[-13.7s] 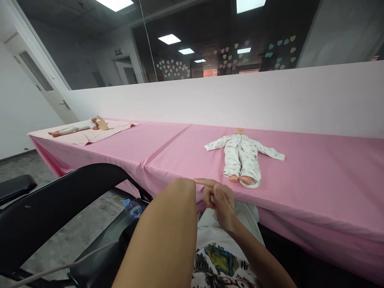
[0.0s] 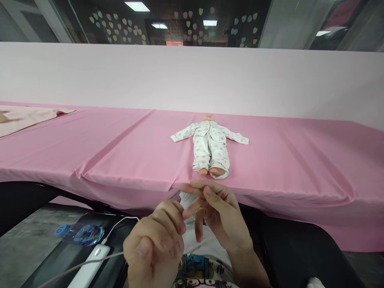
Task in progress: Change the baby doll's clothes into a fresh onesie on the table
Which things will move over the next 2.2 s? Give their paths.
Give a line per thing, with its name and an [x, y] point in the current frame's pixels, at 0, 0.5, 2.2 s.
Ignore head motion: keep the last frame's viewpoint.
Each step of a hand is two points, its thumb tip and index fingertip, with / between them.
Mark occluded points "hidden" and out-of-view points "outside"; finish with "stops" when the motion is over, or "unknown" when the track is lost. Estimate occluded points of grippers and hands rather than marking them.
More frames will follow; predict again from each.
left hand: [144, 244]/[171, 252] [175, 210]/[174, 180] [195, 193]/[206, 206]

